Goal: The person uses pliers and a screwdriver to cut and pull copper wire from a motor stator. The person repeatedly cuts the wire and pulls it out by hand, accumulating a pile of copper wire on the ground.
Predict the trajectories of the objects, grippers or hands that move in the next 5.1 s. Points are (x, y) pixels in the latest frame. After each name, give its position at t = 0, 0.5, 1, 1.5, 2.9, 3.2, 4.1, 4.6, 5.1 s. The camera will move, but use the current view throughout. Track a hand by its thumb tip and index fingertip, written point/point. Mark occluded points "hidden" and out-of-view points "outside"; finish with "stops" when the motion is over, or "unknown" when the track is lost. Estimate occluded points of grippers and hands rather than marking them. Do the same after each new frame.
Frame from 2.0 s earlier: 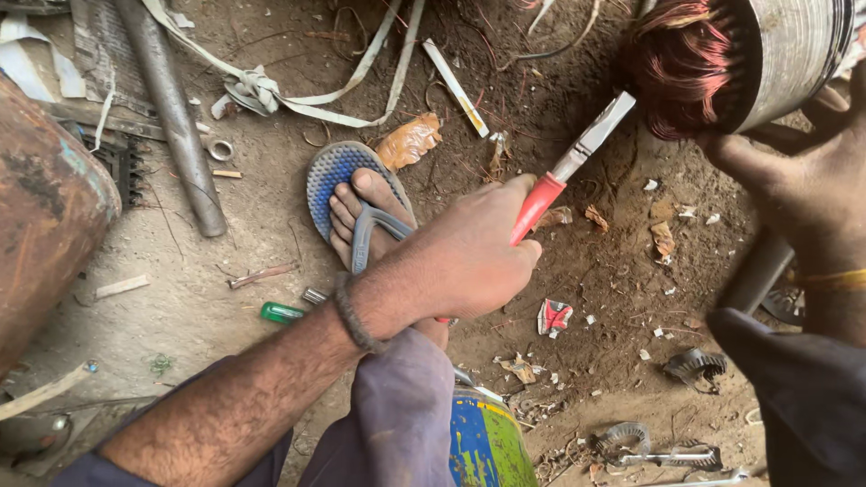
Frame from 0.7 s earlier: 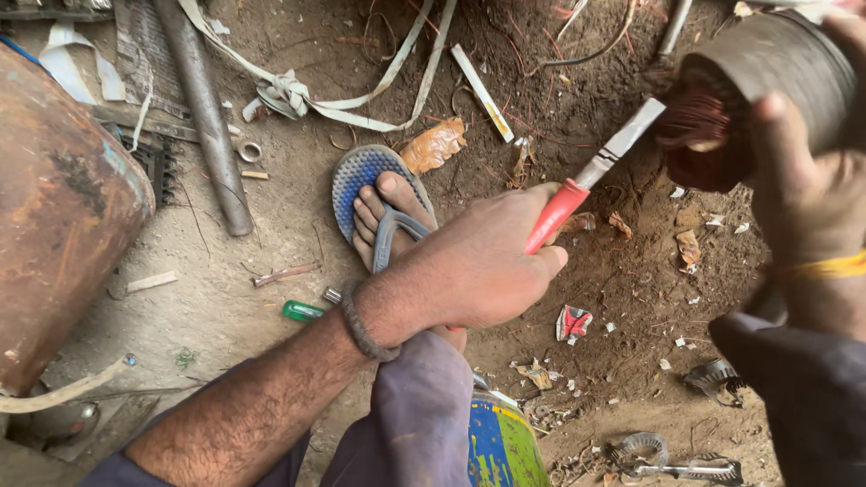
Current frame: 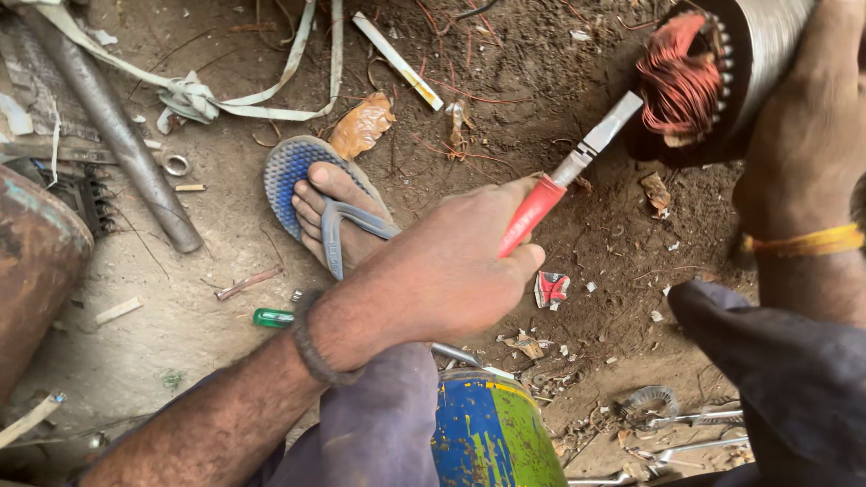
red-handled pliers: (541, 200) (547, 207) (515, 190) (522, 111) (502, 139) stops
motor stator with copper windings: (724, 74) (699, 77) (695, 68) (720, 65) (751, 158) (751, 158) (694, 256) (762, 195) (846, 133)
green-handled screwdriver: (277, 319) (277, 319) (277, 319) (277, 319) (277, 319) (277, 319) (277, 319) (212, 361) (641, 177)
left hand: (539, 254)/(524, 222) (523, 255)/(537, 222) (483, 269)/(525, 222) (488, 186)/(500, 164) (349, 329)/(349, 304) (360, 306)/(355, 287) (313, 349)/(291, 317) (230, 363)/(217, 350) (601, 198)/(586, 168)
right hand: (805, 49)/(799, 25) (810, 2)/(791, 39) (784, 13)/(763, 48) (767, 25)/(734, 53) (829, 193)/outside (731, 232)/(811, 151) (682, 199)/(774, 132) (673, 139)/(730, 78) (798, 88)/(777, 83)

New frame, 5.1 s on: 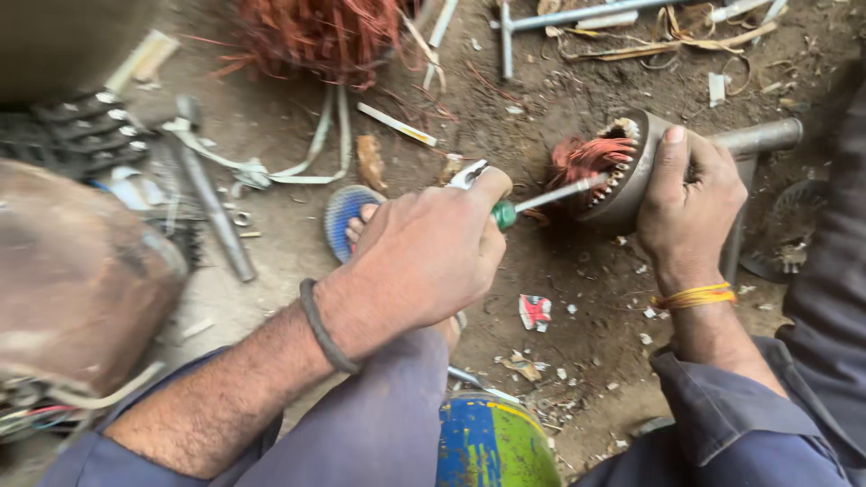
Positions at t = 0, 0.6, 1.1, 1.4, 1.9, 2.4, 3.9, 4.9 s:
motor stator with copper windings: (620, 170) (566, 188) (565, 240) (580, 195) (548, 179) (537, 195) (545, 220) (540, 211)
green-handled screwdriver: (521, 207) (460, 190) (451, 224) (447, 222) (447, 214) (474, 220) (400, 224) (467, 211)
left hand: (496, 223)/(491, 204) (451, 204)/(455, 186) (442, 235)/(438, 226) (432, 234)/(438, 224) (435, 228)/(439, 214) (445, 249)/(460, 214) (383, 244)/(395, 231) (436, 233)/(442, 246)
right hand: (675, 135)/(676, 131) (643, 186)/(683, 172) (591, 232)/(661, 198) (622, 196)/(680, 154) (667, 164)/(680, 144) (608, 194)/(629, 155) (580, 221)/(647, 187) (627, 184)/(635, 161)

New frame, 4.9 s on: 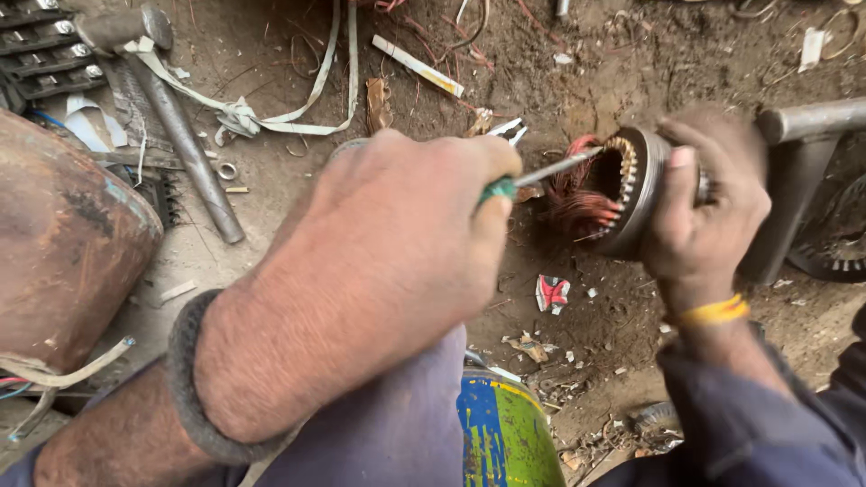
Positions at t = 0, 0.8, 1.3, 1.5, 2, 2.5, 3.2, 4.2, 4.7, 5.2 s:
motor stator with copper windings: (625, 192) (617, 179) (614, 179) (613, 180) (625, 173) (615, 174) (633, 141) (629, 167) (645, 195) (678, 162)
green-handled screwdriver: (517, 183) (602, 171) (621, 186) (602, 192) (642, 202) (662, 224) hidden (645, 78) (726, 66) hidden
left hand: (476, 209)/(478, 224) (569, 207)/(561, 205) (549, 254)/(554, 230) (550, 268)/(562, 234) (642, 277)/(623, 262) (732, 302)/(707, 259) (664, 191)/(655, 177) outside outside/(741, 85) outside/(796, 62)
right hand: (694, 160)/(702, 132) (719, 140)/(689, 139) (690, 155)/(688, 132) (687, 154)/(686, 134) (679, 149)/(685, 134) (663, 137)/(676, 121) (659, 140)/(676, 119) (697, 131)/(702, 107) (706, 140)/(717, 111) (681, 134)/(696, 100)

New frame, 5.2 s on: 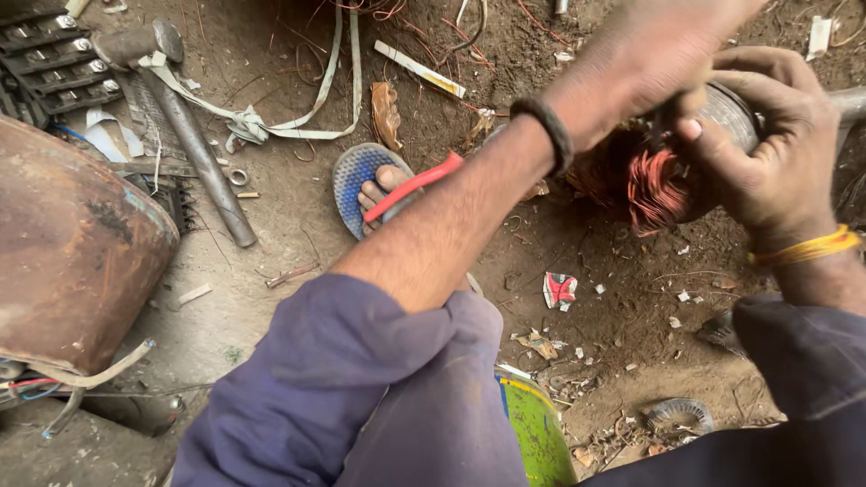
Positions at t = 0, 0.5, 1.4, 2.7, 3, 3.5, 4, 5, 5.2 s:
motor stator with copper windings: (683, 156) (680, 115) (685, 131) (675, 110) (675, 106) (653, 93) (636, 100) stops
green-handled screwdriver: hidden hidden (639, 137) (591, 162) (557, 158) (542, 149) (537, 155) (570, 68) (575, 53)
left hand: outside/(801, 53) (690, 167)/(683, 130) (629, 159)/(605, 160) (523, 205)/(545, 213) (522, 184)/(530, 192) (522, 173)/(531, 169) (548, 159)/(541, 171) (612, 140)/(597, 67) (518, 97)/(508, 86)
right hand: (686, 128)/(702, 92) (709, 112)/(739, 80) (683, 64)/(708, 41) (723, 79)/(672, 116) outside/(730, 60) (747, 5)/(709, 108) (708, 26)/(692, 107) (720, 43)/(654, 107) (732, 44)/(658, 100)

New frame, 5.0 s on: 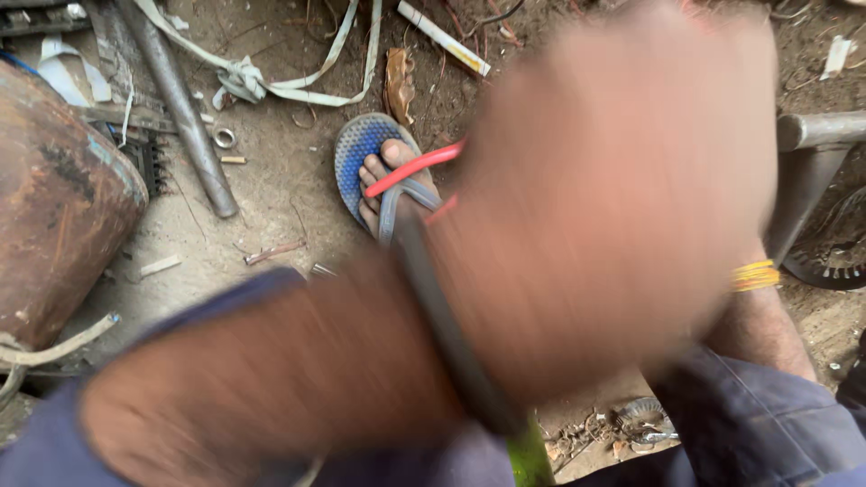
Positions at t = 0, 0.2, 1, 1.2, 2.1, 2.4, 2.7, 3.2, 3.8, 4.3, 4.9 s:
red-handled pliers: (436, 173) (436, 173) (436, 173) (436, 173) (436, 173) (436, 173) (436, 173) (436, 173) (436, 173) (454, 159) (468, 168)
motor stator with copper windings: (660, 98) (660, 98) (660, 130) (657, 131) (632, 104) (630, 105) (626, 106) (619, 112) (635, 101) (656, 119) (642, 131)
green-handled screwdriver: (628, 51) (633, 36) (569, 114) (586, 93) (526, 129) (526, 131) (531, 134) (496, 125) (367, 88) (346, 2) (346, 2)
left hand: (685, 128)/(677, 48) (566, 77)/(550, 65) (496, 114)/(478, 130) (509, 90)/(481, 125) (469, 152)/(431, 173) (474, 152)/(431, 181) (456, 177)/(432, 172) (499, 136)/(470, 131) (371, 107)/(372, 98) (464, 217)/(444, 177) (470, 234)/(441, 230)
right hand: (754, 51)/(670, 111) (768, 52)/(677, 104) (723, 117)/(716, 122) (715, 123)/(712, 120) (662, 94)/(707, 88) (662, 94)/(708, 87) (659, 97)/(706, 94) (642, 108)/(695, 82) (655, 80)/(707, 54) (702, 94)/(715, 75) (677, 135)/(699, 74)

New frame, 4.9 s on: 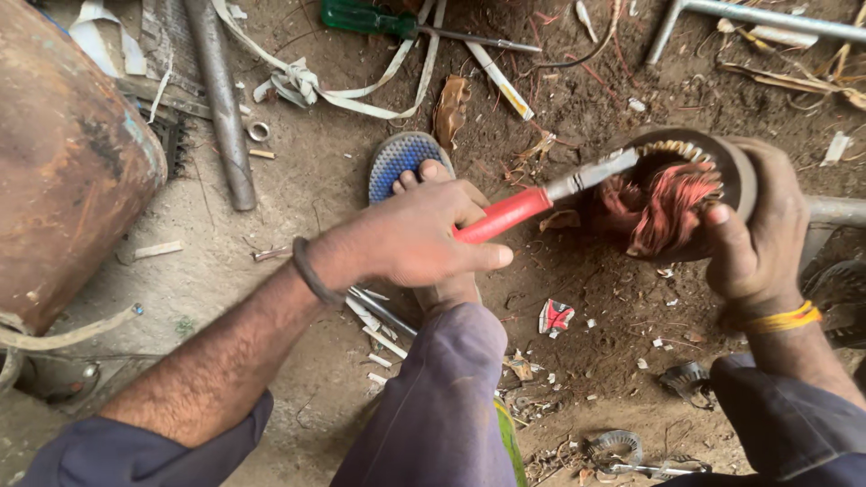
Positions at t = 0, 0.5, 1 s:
red-handled pliers: (521, 207) (532, 228) (538, 229)
motor stator with copper windings: (674, 193) (653, 223) (650, 221)
left hand: (504, 265)/(469, 255) (480, 264)/(479, 252) (479, 267)/(470, 255)
right hand: (714, 206)/(727, 150) (659, 258)/(711, 183) (660, 257)/(707, 179)

